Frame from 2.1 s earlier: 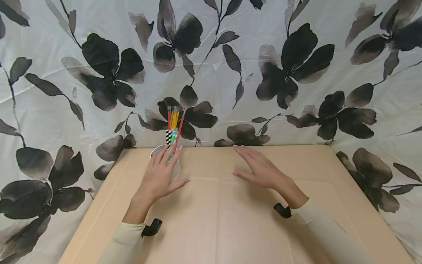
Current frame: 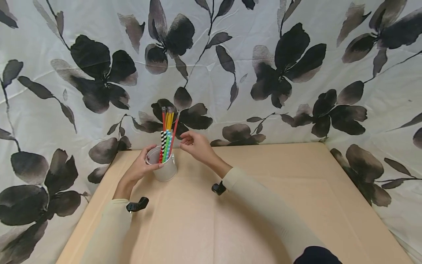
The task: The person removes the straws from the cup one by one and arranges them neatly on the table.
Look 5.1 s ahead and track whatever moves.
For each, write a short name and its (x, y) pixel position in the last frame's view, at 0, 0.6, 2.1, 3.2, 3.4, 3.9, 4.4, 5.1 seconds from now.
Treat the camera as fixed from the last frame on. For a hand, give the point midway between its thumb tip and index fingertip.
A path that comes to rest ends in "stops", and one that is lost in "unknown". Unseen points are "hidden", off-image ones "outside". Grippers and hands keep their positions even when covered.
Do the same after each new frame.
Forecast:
blue polka-dot straw: hidden (169, 148) (175, 122) (194, 147) (195, 150) (193, 155) (193, 162) (191, 169)
right hand: (178, 142) (167, 144) (176, 104) (190, 122) (191, 128) (190, 138) (191, 145) (187, 155)

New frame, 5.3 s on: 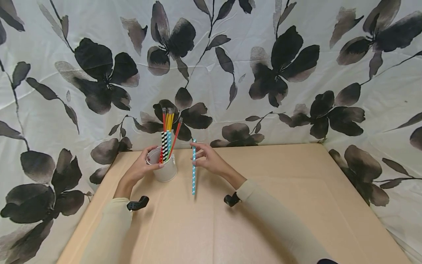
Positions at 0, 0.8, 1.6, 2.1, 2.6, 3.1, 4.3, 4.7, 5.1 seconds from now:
blue polka-dot straw: (194, 167) (189, 170) (185, 176) stops
right hand: (189, 154) (185, 159) (181, 165) (180, 173) (181, 171) (180, 159) (171, 146) (170, 147) (173, 144)

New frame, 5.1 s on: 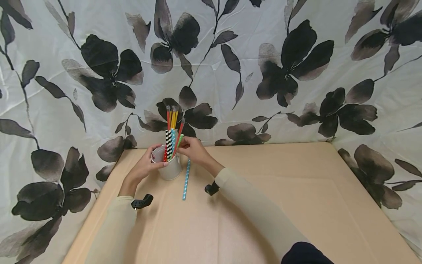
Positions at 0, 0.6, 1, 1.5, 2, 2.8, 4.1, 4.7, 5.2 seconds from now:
green polka-dot straw: (177, 147) (181, 142) (186, 137) (192, 135) (199, 143) (204, 161) (194, 182) (193, 182) (196, 177)
right hand: (175, 148) (181, 137) (187, 129) (193, 124) (198, 131) (201, 147) (191, 172) (190, 174) (192, 170)

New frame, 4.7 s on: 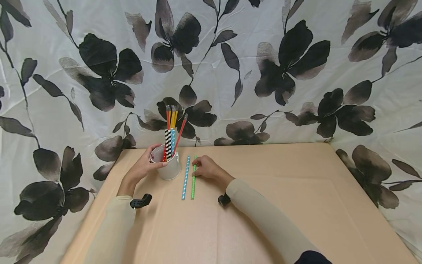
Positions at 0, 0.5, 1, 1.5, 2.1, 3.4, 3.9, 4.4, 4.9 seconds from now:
blue polka-dot straw: hidden hidden hidden hidden (176, 143) (175, 143) (177, 141) (177, 135) (180, 126)
right hand: (191, 170) (192, 167) (193, 166) (191, 156) (181, 147) (174, 145) (175, 140) (176, 132) (179, 120)

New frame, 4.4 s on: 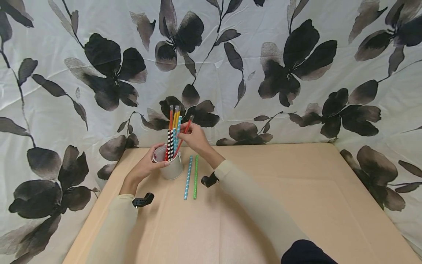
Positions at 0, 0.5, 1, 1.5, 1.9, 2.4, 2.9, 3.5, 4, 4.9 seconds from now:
blue polka-dot straw: (177, 136) (180, 126) (182, 117) (190, 106) (198, 113) (207, 127) (209, 141) (209, 157) (205, 169) (204, 178)
right hand: (176, 132) (179, 120) (182, 109) (190, 100) (198, 102) (206, 112) (207, 129) (206, 148) (202, 160) (200, 168)

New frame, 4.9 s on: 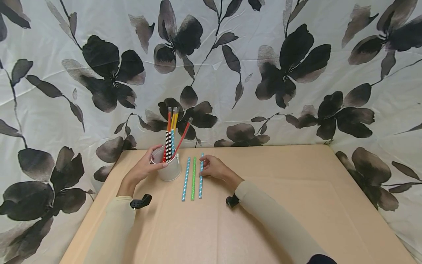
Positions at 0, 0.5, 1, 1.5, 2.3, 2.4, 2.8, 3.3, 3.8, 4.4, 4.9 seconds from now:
right hand: (198, 168) (197, 171) (197, 171) (199, 169) (190, 155) (188, 152) (178, 147) (171, 144) (169, 146) (168, 148) (170, 142)

